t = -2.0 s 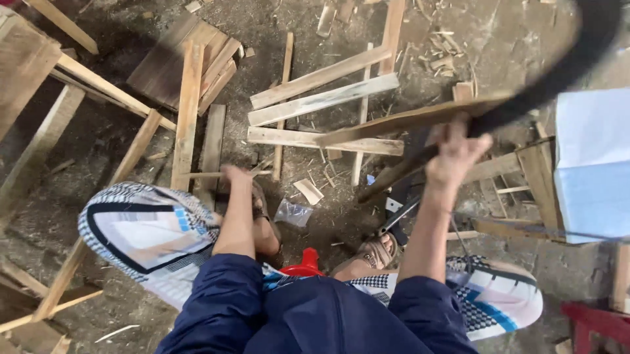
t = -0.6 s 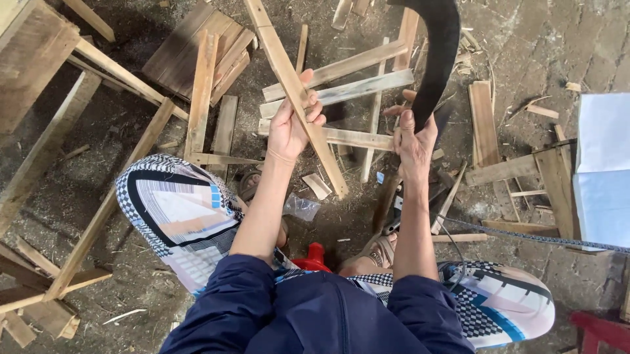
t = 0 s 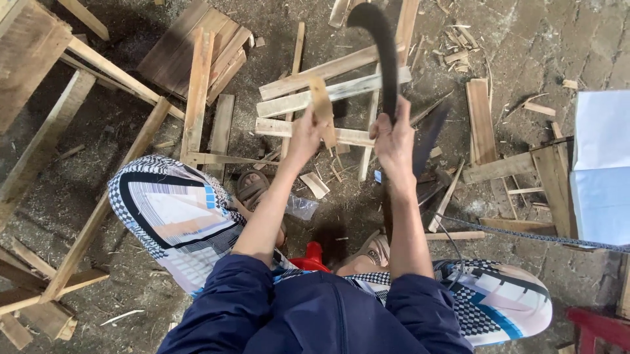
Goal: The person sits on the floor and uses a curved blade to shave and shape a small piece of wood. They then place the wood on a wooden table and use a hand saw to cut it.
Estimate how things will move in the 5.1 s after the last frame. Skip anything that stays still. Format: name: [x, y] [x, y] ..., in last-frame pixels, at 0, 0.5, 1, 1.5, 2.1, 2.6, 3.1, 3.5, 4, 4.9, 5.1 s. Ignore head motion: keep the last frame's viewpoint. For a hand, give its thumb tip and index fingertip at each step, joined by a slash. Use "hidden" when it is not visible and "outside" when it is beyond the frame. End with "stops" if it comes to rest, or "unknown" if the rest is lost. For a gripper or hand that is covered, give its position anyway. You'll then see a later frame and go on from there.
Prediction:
curved billhook blade with long handle: [390, 103] [356, 112] [353, 113] [356, 114] [342, 120] [362, 125] [360, 127] [360, 138] [366, 127] [373, 126] [368, 124]
wooden slat with tapered end: [323, 113] [335, 125] [333, 125] [335, 123] [329, 131] [339, 133] [351, 127] [352, 133] [359, 107] [368, 109] [362, 112]
left hand: [329, 121]/[323, 103] [334, 133]/[335, 120] [332, 134]/[334, 122] [331, 131]/[331, 125] [330, 144]/[320, 122] [305, 154]/[292, 125] [292, 134]/[273, 131] [290, 137]/[271, 128] [328, 151]/[320, 158] [335, 163]/[325, 166] [338, 142]/[320, 130]
right hand: [383, 108]/[385, 92] [352, 124]/[347, 107] [350, 126]/[347, 105] [350, 125]/[349, 100] [339, 132]/[340, 109] [353, 130]/[360, 111] [351, 142]/[359, 121] [349, 142]/[360, 123] [360, 128]/[364, 114] [368, 125]/[373, 108] [362, 127]/[372, 109]

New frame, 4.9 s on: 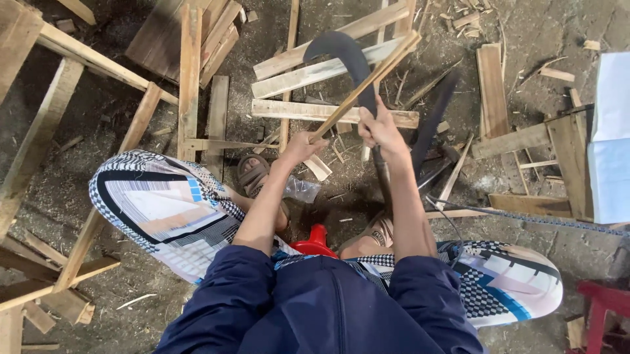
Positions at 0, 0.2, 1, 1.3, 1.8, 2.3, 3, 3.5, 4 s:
curved billhook blade with long handle: [369, 106] [363, 105] [348, 129] [351, 123] [383, 116] [407, 79] [364, 75] [376, 71] [379, 65]
wooden slat with tapered end: [364, 88] [357, 91] [353, 108] [360, 109] [359, 108] [385, 84] [370, 79] [373, 84] [379, 77]
thin wood splinter: hidden hidden hidden hidden [305, 95] [285, 111] [308, 105] [327, 118] [319, 98]
left hand: [332, 147]/[323, 150] [333, 125]/[315, 113] [359, 110]/[352, 108] [359, 117]/[353, 117] [295, 75]/[294, 78] [263, 103]/[274, 100] [318, 102]/[325, 113] [324, 114]/[325, 121] [335, 100]/[336, 109]
right hand: [363, 106]/[369, 87] [357, 108]/[368, 88] [343, 137]/[346, 123] [350, 130]/[352, 118] [383, 110]/[378, 117] [396, 88]/[390, 90] [365, 90]/[361, 99] [376, 90]/[371, 101] [378, 87]/[372, 98]

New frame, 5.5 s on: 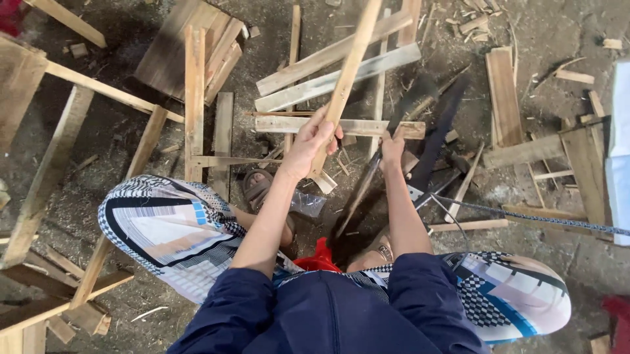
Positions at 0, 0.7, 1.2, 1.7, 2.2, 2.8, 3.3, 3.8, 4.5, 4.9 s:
curved billhook blade with long handle: [382, 148] [381, 162] [381, 162] [381, 162] [381, 162] [375, 164] [365, 159] stops
wooden slat with tapered end: [345, 84] [369, 71] [356, 68] [336, 67] [334, 69] [327, 63] [331, 63] [348, 62] [149, 73] [9, 27]
thin wood splinter: [293, 114] [278, 116] [274, 119] [275, 121] [274, 122] [267, 122] [276, 120] [277, 122] hidden hidden
hand saw with black and white handle: [427, 162] [427, 162] [427, 162] [427, 162] [427, 162] [427, 162] [431, 164] [428, 165] [385, 110] [256, 33]
left hand: [333, 121]/[338, 102] [328, 115]/[334, 92] [328, 117]/[324, 89] [319, 111]/[320, 88] [319, 111]/[321, 97] [311, 112]/[313, 97] [319, 109]/[322, 98] [328, 113]/[335, 105] [157, 91]/[150, 68] outside
right hand: [388, 131]/[400, 122] [408, 158]/[426, 147] [415, 190]/[445, 185] [412, 193]/[424, 195] [428, 193]/[446, 189] [354, 179]/[368, 176] [419, 197]/[436, 199] [403, 200]/[424, 202] [394, 136]/[414, 113] [328, 49]/[333, 25]

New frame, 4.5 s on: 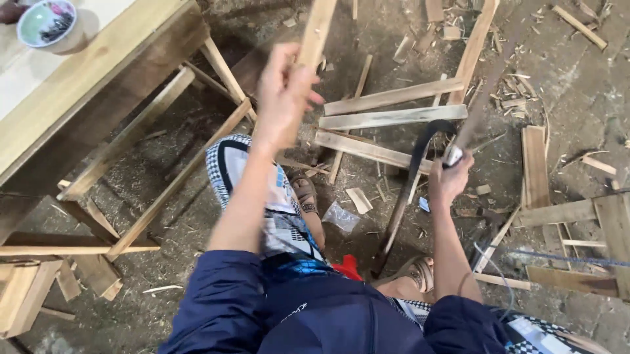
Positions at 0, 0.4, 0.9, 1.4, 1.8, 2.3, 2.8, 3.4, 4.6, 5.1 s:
wooden slat with tapered end: [309, 54] [207, 8] [210, 16] [227, 24] [225, 24] [227, 26] [230, 28] [225, 25] [230, 31] [230, 33]
hand saw with black and white handle: [471, 120] [428, 31] outside outside outside [229, 9] [213, 5] [224, 26] [225, 28] [222, 40]
left hand: [307, 68]/[311, 51] [193, 20]/outside [196, 15]/[198, 4] [218, 27]/[210, 31] [223, 42]/[204, 35] [227, 41]/[207, 35] [231, 40]/[211, 36] [228, 41]/[209, 38] [231, 44]/[212, 36] [230, 44]/[214, 40]
right hand: [440, 168]/[462, 152] [428, 73]/[436, 57] [388, 11]/[389, 4] [300, 62]/[300, 57] [290, 86]/[287, 70] [289, 90]/[287, 67] [285, 81]/[282, 63] [294, 98]/[294, 80] [285, 99]/[286, 79] [289, 104]/[288, 87]

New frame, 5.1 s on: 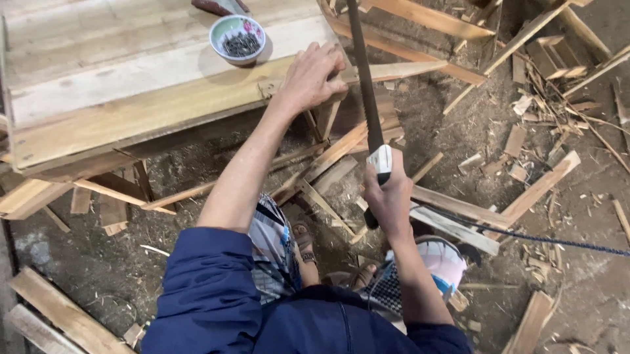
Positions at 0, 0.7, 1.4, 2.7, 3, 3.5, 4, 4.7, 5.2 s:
hand saw with black and white handle: [372, 113] [385, 110] [380, 110] [377, 112] [372, 92] [374, 113] [372, 109] [375, 113] [371, 106]
right hand: [369, 163]/[377, 149] [376, 160]/[384, 151] [371, 160]/[382, 146] [377, 167]/[386, 150] [372, 150]/[378, 135] [372, 164]/[378, 153] [369, 160]/[376, 149] [370, 165]/[376, 153] [371, 161]/[380, 142]

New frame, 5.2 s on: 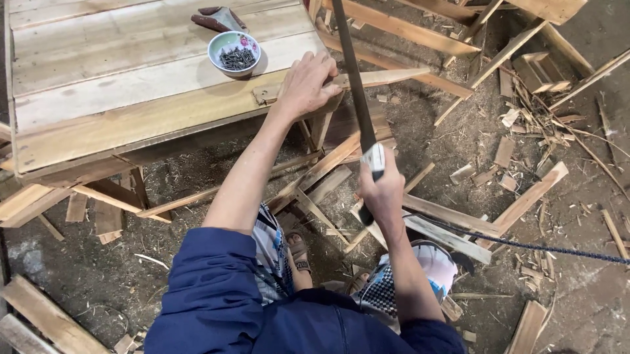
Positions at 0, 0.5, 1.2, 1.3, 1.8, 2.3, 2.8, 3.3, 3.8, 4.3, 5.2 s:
hand saw with black and white handle: [362, 113] [358, 102] [356, 99] [354, 100] [356, 115] [360, 116] [356, 96] [360, 122] [383, 121] [404, 96] [515, 98]
left hand: [339, 87]/[327, 80] [338, 86]/[327, 79] [336, 84]/[325, 79] [335, 83]/[325, 79] [337, 83]/[326, 78] [340, 83]/[328, 77] [339, 83]/[327, 79] [338, 77]/[327, 73] [339, 79]/[335, 86] [332, 72]/[328, 76] [344, 79]/[335, 79]
right hand: [363, 166]/[371, 148] [360, 157]/[365, 141] [357, 157]/[367, 138] [356, 151]/[367, 134] [353, 161]/[360, 150] [355, 162]/[360, 154] [356, 148]/[363, 134] [359, 170]/[364, 162] [373, 170]/[377, 164] [394, 145]/[404, 131] [497, 145]/[507, 137]

